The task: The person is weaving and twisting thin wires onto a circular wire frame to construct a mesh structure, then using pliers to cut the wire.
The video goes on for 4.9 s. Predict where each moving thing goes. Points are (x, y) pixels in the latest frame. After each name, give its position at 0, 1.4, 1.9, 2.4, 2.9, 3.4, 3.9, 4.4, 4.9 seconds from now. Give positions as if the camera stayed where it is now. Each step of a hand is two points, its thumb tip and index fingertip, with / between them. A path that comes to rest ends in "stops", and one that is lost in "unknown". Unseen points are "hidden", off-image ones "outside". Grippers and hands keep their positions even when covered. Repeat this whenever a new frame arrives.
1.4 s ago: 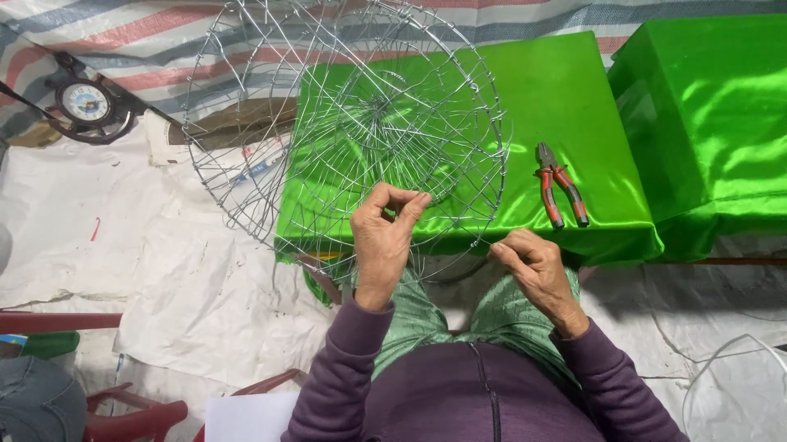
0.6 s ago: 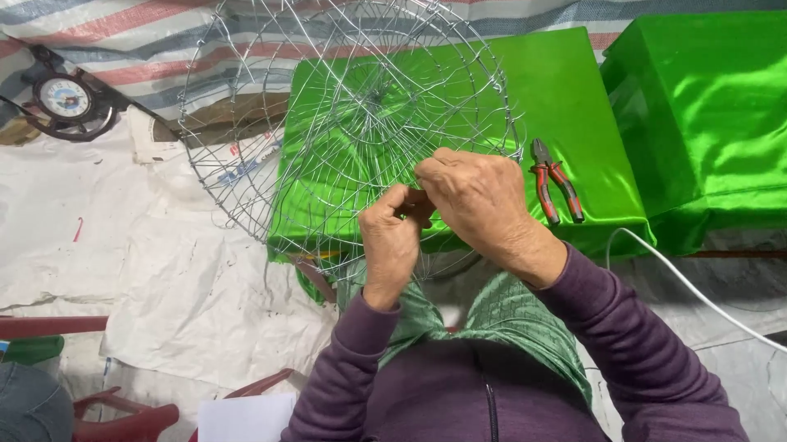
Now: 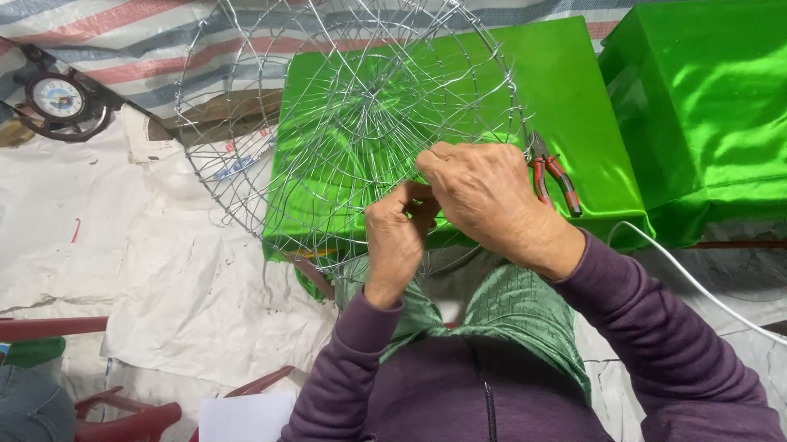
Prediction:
left hand: (441, 193)/(443, 195) (435, 203)/(438, 199) (418, 204)/(420, 193) (399, 177)/(387, 157) (386, 168)/(385, 164) (383, 167)/(391, 171) (384, 169)/(394, 177) (384, 163)/(391, 163) (390, 162)/(390, 158)
right hand: (436, 172)/(440, 183) (431, 168)/(430, 171) (430, 167)/(435, 176) (426, 166)/(443, 186) (424, 177)/(438, 196) (423, 170)/(433, 191) (416, 166)/(430, 188) (412, 163)/(426, 178) (509, 179)/(532, 168)

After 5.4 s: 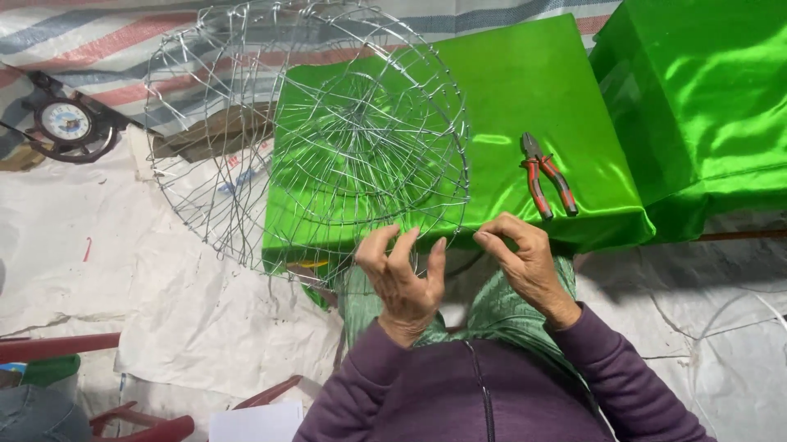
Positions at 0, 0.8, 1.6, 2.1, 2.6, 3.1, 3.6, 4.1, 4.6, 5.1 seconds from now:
circular wire mesh frame: (334, 129) (335, 126) (353, 119) (366, 115) (362, 118) (368, 116) (368, 116) (360, 115) (354, 115) (345, 117)
left hand: (443, 243)/(416, 230) (459, 244)/(462, 230) (467, 254)/(476, 242) (474, 259)/(482, 255) (469, 267)/(476, 259) (465, 268)/(483, 264) (469, 262)/(471, 268) (455, 254)/(462, 268) (457, 259)/(458, 253) (451, 258)/(462, 245)
right hand: (476, 230)/(474, 238) (474, 229)/(471, 227) (483, 232)/(482, 243) (471, 186)/(465, 178) (413, 160)/(415, 165) (402, 147)/(409, 151) (386, 94)/(389, 99) (382, 53)/(365, 25) (487, 239)/(475, 240) (475, 241)/(468, 239)

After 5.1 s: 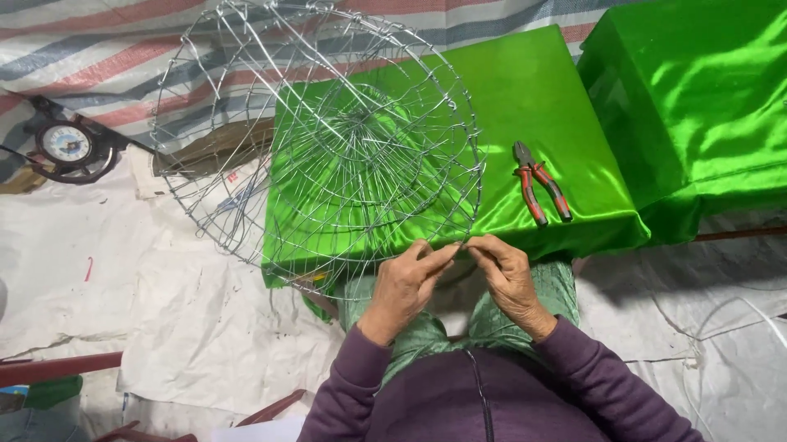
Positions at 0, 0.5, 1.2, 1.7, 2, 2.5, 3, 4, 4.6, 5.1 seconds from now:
circular wire mesh frame: (338, 130) (347, 132) (349, 135) (351, 124) (356, 125) (357, 121) (357, 125) stops
left hand: (448, 265)/(458, 252) (449, 270)/(461, 256) (175, 53)/(161, 38) (226, 28)/(242, 2) (249, 42)/(266, 9) (252, 39)/outside (222, 40)/outside (337, 129)/(335, 121) (335, 216)/(339, 201) (360, 201)/(366, 179)
right hand: (472, 248)/(464, 245) (479, 249)/(471, 251) (482, 254)/(474, 249) (527, 200)/(517, 163) (529, 198)/(525, 166) (500, 178)/(496, 157) (412, 182)/(419, 175) (488, 197)/(517, 158) (485, 235)/(479, 243) (486, 239)/(480, 251)

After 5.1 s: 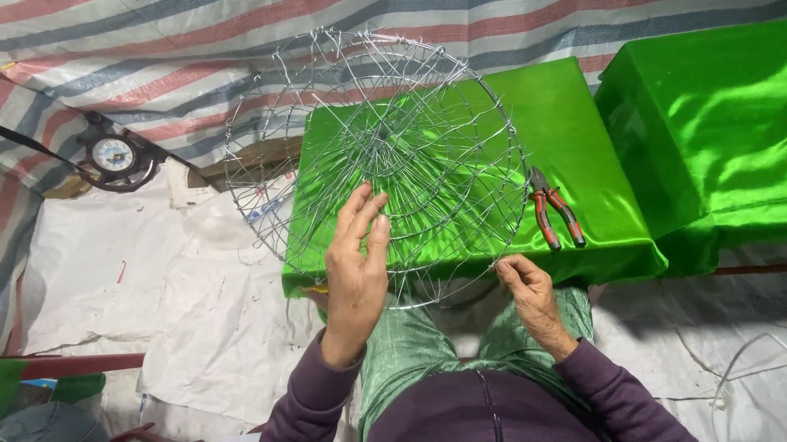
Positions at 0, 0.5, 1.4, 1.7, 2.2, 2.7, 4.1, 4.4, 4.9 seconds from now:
left hand: (381, 219)/(387, 198) (391, 236)/(366, 201) (376, 166)/(391, 160) (377, 166)/(386, 161) (377, 169)/(381, 157) (382, 170)/(384, 164) (374, 169)/(377, 159) stops
right hand: (501, 260)/(494, 272) (501, 263)/(493, 272) (505, 263)/(498, 275) (517, 254)/(535, 227) (421, 206)/(428, 159) (430, 206)/(435, 155) (494, 253)/(527, 208) (484, 247)/(492, 211) (499, 231)/(493, 215)

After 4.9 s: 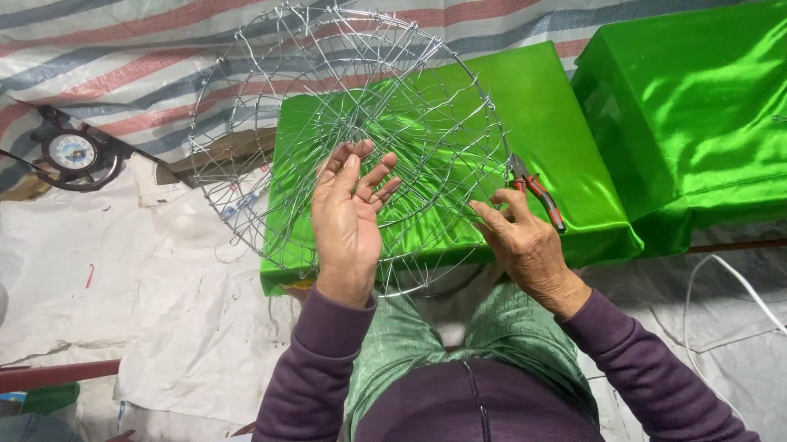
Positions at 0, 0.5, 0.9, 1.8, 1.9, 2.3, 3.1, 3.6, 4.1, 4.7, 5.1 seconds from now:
left hand: (350, 158)/(350, 147) (353, 160)/(354, 148) (365, 157)/(369, 158) (367, 170)/(369, 163) (367, 170)/(361, 157) (354, 170)/(356, 177) (358, 166)/(363, 171) (357, 168)/(356, 176) (356, 167)/(359, 175) (361, 170)/(370, 170) (361, 173)/(368, 174)
right hand: (482, 220)/(476, 204) (451, 217)/(453, 200) (400, 141)/(387, 131) (388, 115)/(373, 107) (408, 124)/(395, 112) (405, 157)/(390, 156) (399, 158)/(391, 149) (407, 157)/(399, 147) (400, 136)/(388, 128) (400, 141)/(394, 136) (416, 154)/(409, 151)

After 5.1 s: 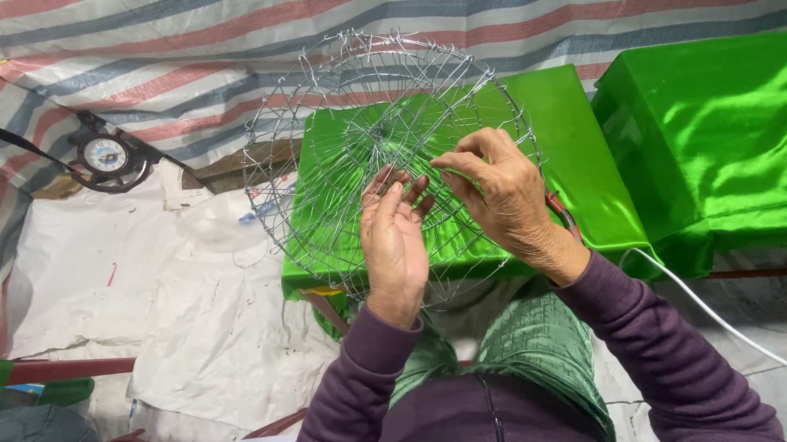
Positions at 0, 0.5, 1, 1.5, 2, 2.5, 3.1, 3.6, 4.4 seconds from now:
left hand: (394, 184)/(401, 186) (401, 180)/(404, 182) (398, 180)/(399, 175) (415, 198)/(399, 179) (328, 168)/(334, 142) (411, 161)/(396, 133) (411, 169)/(402, 160) (413, 172)/(406, 162) (411, 165)/(406, 156)
right hand: (447, 168)/(441, 165) (427, 177)/(425, 173) (424, 177)/(425, 175) (423, 171)/(427, 166) (429, 171)/(428, 170) (440, 171)/(431, 155) (457, 170)/(450, 165) (413, 157)/(418, 156) (427, 153)/(421, 151)

